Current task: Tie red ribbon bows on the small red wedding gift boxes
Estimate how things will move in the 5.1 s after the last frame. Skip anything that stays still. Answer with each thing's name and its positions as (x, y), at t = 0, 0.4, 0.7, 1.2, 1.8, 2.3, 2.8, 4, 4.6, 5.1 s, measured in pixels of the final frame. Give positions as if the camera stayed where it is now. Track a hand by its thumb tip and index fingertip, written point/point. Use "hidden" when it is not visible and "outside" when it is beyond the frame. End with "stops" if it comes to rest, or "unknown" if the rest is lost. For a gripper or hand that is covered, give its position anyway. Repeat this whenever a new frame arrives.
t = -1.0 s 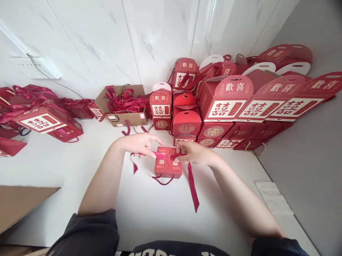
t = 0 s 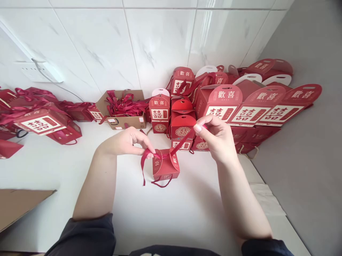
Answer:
small red gift box with cord handle: (166, 164) (165, 165) (165, 165) (165, 165) (165, 165) (165, 165) (168, 167) (173, 169) stops
red satin ribbon: (170, 151) (175, 134) (174, 134) (171, 136) (172, 137) (173, 145) (173, 131) (164, 134) (167, 153) (170, 154)
left hand: (149, 156)/(155, 153) (166, 120)/(166, 123) (178, 126)/(173, 128) (174, 125)/(169, 129) (175, 125)/(173, 126) (177, 137)/(174, 133) (166, 170)/(173, 155) (173, 167)/(174, 165) stops
right hand: (193, 127)/(198, 129) (193, 113)/(205, 96) (177, 130)/(184, 115) (174, 131)/(180, 117) (175, 131)/(179, 119) (180, 126)/(182, 131) (178, 108)/(184, 119) (161, 115)/(160, 110) (174, 164)/(171, 157) (175, 162)/(169, 160)

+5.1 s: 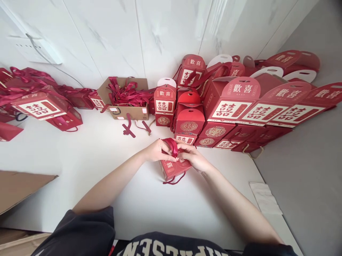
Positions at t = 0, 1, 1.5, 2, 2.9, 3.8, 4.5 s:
small red gift box with cord handle: (175, 164) (176, 164) (176, 164) (175, 161) (170, 170) (171, 166) (176, 168)
red satin ribbon: (173, 147) (181, 147) (194, 147) (165, 154) (146, 176) (158, 164) (184, 167)
left hand: (176, 163)/(176, 161) (176, 162)/(174, 162) (177, 162)/(174, 161) (178, 155)/(171, 161) (174, 160)/(170, 160) stops
right hand: (177, 156)/(172, 154) (188, 142)/(187, 143) (221, 136)/(221, 137) (164, 175)/(163, 180) (158, 163)/(158, 162) (183, 172)/(180, 177) (184, 154)/(178, 153)

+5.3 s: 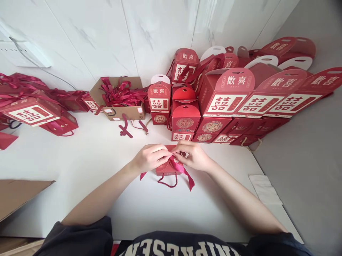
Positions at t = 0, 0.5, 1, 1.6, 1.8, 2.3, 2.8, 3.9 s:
red satin ribbon: (177, 164) (177, 162) (176, 162) (176, 159) (176, 159) (175, 156) (179, 152) (170, 155)
left hand: (168, 155)/(170, 156) (168, 155)/(170, 156) (168, 155)/(171, 156) (168, 154)/(170, 156) (168, 154)/(170, 156) (168, 154)/(170, 156) (169, 155)/(171, 156) (165, 157)/(156, 160)
right hand: (176, 154)/(172, 155) (179, 151)/(175, 151) (177, 154)/(171, 149) (180, 151)/(174, 145) (177, 154)/(171, 146) (179, 150)/(175, 148) (203, 151)/(197, 142) (178, 153)/(186, 158)

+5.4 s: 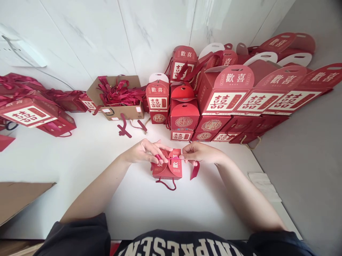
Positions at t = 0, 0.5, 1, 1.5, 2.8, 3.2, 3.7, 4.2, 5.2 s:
red satin ribbon: (169, 159) (168, 158) (170, 159) (166, 156) (164, 157) (163, 157) (163, 154) (165, 154) (164, 162)
left hand: (160, 163)/(159, 166) (168, 158)/(167, 162) (168, 164)/(169, 158) (162, 160)/(168, 154) (161, 160)/(151, 161) (159, 162)/(153, 159) (157, 157)/(151, 159) (161, 156)/(148, 161) (153, 171)/(152, 174)
right hand: (180, 160)/(188, 163) (181, 159)/(188, 162) (187, 163)/(186, 166) (178, 158)/(175, 160) (172, 158)/(176, 153) (171, 158)/(176, 156) (170, 155)/(175, 156) (172, 152)/(182, 158) (177, 154)/(184, 159)

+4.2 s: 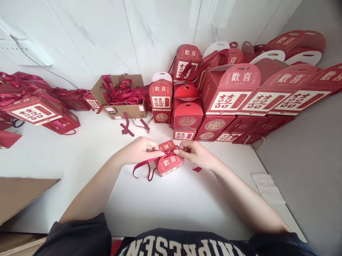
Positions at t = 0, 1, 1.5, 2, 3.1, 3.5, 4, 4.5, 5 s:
small red gift box with cord handle: (169, 159) (169, 163) (169, 164) (168, 163) (166, 165) (166, 163) (168, 166) (169, 166) (167, 163)
red satin ribbon: (168, 153) (167, 161) (168, 159) (168, 156) (165, 157) (167, 155) (169, 161) (169, 161) (166, 159)
left hand: (164, 155)/(151, 159) (156, 169)/(155, 172) (163, 165)/(163, 167) (172, 154)/(170, 159) (169, 162)/(169, 158) (162, 163)/(158, 162) (166, 168)/(159, 161) (167, 164)/(160, 166) (161, 163)/(153, 166)
right hand: (175, 151)/(184, 157) (180, 153)/(187, 158) (181, 154)/(187, 156) (180, 153)/(186, 155) (171, 159)/(163, 155) (187, 152)/(192, 162) (181, 155)/(180, 155) (176, 156)/(185, 161) (178, 156)/(187, 158)

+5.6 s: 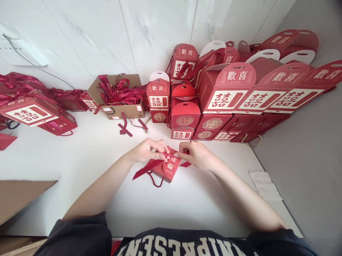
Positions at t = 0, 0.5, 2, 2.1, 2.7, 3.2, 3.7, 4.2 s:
left hand: (167, 159)/(166, 161) (154, 162)/(153, 162) (172, 153)/(170, 156) (171, 153)/(170, 157) (170, 159)/(173, 152) (169, 156)/(169, 156) (168, 159)/(169, 156) (163, 160)/(152, 165)
right hand: (176, 154)/(186, 157) (177, 155)/(186, 158) (179, 154)/(188, 158) (179, 154)/(189, 158) (177, 159)/(172, 159) (170, 159)/(162, 155) (188, 156)/(182, 158) (177, 155)/(186, 160)

